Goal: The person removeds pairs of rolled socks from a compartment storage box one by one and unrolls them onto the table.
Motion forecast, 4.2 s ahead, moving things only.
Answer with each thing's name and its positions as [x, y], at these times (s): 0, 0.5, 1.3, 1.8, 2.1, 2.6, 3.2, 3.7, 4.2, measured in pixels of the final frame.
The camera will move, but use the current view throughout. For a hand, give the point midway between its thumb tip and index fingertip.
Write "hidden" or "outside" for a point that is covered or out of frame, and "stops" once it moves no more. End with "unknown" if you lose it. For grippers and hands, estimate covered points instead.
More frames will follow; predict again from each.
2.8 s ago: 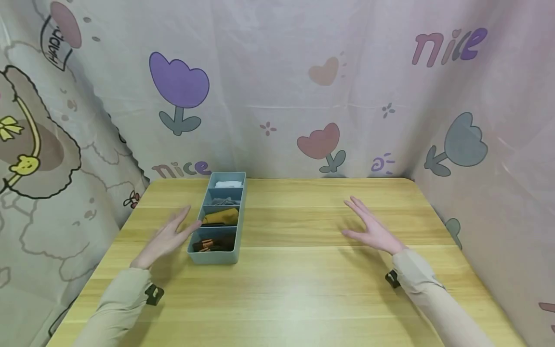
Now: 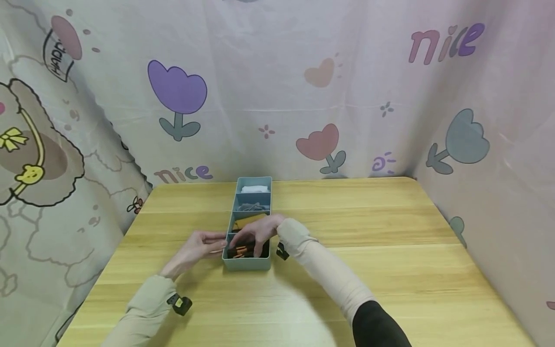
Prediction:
blue compartment storage box: [251, 223] [251, 222] [251, 222] [251, 223] [251, 223] [248, 224] [233, 226] [220, 226] [218, 226]
brown sock with orange trim: [245, 252] [245, 250] [243, 244] [251, 234] [261, 229] [282, 226] [297, 232] stops
left hand: [220, 242] [220, 242] [221, 240] [222, 241] [221, 240] [216, 240] [198, 242] [185, 242] [183, 240]
right hand: [236, 256] [236, 257] [231, 250] [244, 234] [255, 228] [277, 224] [293, 232] stops

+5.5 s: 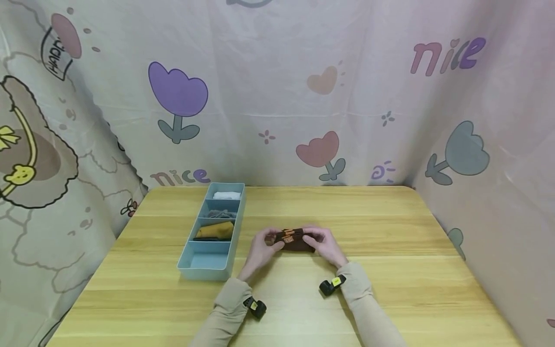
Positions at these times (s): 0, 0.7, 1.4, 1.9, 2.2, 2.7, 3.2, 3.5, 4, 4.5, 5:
left hand: [277, 242] [272, 257] [282, 259] [279, 261] [278, 263] [278, 264] stops
right hand: [296, 238] [294, 239] [294, 238] [290, 239] [289, 235] [291, 227] [291, 229] [288, 232] [288, 225] stops

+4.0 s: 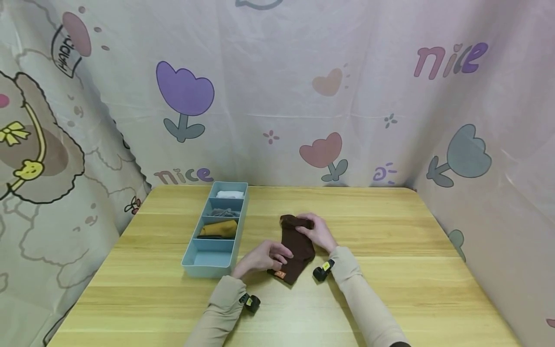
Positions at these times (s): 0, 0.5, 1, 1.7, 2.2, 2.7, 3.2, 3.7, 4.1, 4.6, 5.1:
left hand: [280, 266] [280, 266] [280, 267] [279, 267] [278, 268] [278, 270] [278, 270] [278, 271] [276, 271] [274, 256] [270, 247]
right hand: [291, 224] [291, 224] [293, 224] [295, 217] [288, 215] [294, 212] [296, 208] [295, 205] [290, 218] [299, 221] [306, 227]

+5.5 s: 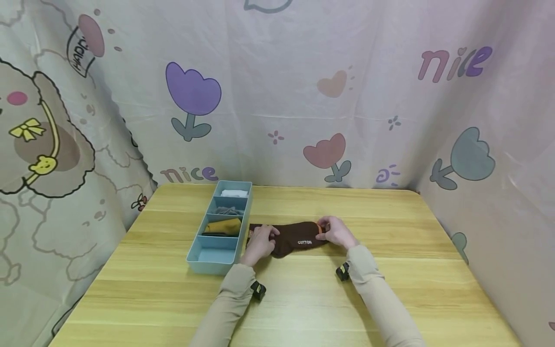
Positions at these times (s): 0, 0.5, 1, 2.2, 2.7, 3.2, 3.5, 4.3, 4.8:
brown sock with orange trim: [290, 237] [291, 236] [291, 234] [289, 234] [289, 232] [288, 229] [286, 228] [284, 222] [282, 219]
left hand: [270, 241] [269, 235] [269, 229] [269, 217] [267, 215] [268, 212] [267, 209] [264, 203] [263, 200]
right hand: [312, 233] [312, 238] [310, 241] [307, 243] [305, 244] [305, 242] [299, 245] [291, 238] [289, 236]

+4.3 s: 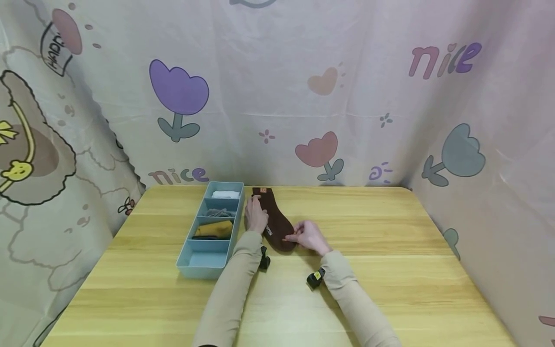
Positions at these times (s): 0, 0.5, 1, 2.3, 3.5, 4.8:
brown sock with orange trim: [277, 223] [275, 220] [273, 217] [292, 214] [298, 215] [297, 214]
brown sock with orange trim: hidden hidden hidden [272, 226] [264, 217] hidden
left hand: [257, 204] [255, 201] [254, 198] [271, 195] [280, 210] unknown
right hand: [284, 239] [282, 237] [279, 237] [306, 229] [312, 230] [306, 230]

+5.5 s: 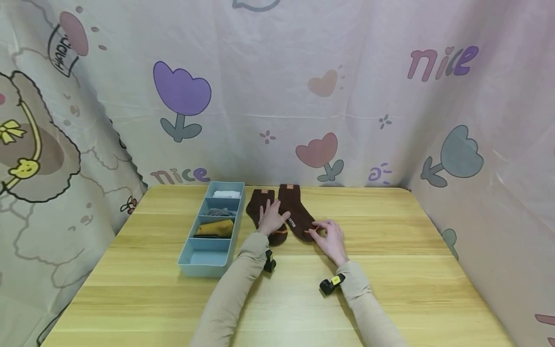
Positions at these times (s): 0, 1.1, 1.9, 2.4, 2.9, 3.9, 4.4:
left hand: [280, 208] [280, 210] [253, 224] [200, 223] [185, 229] [182, 238] [182, 239]
right hand: [306, 229] [308, 227] [302, 227] [283, 230] [263, 233] [210, 224] [194, 227]

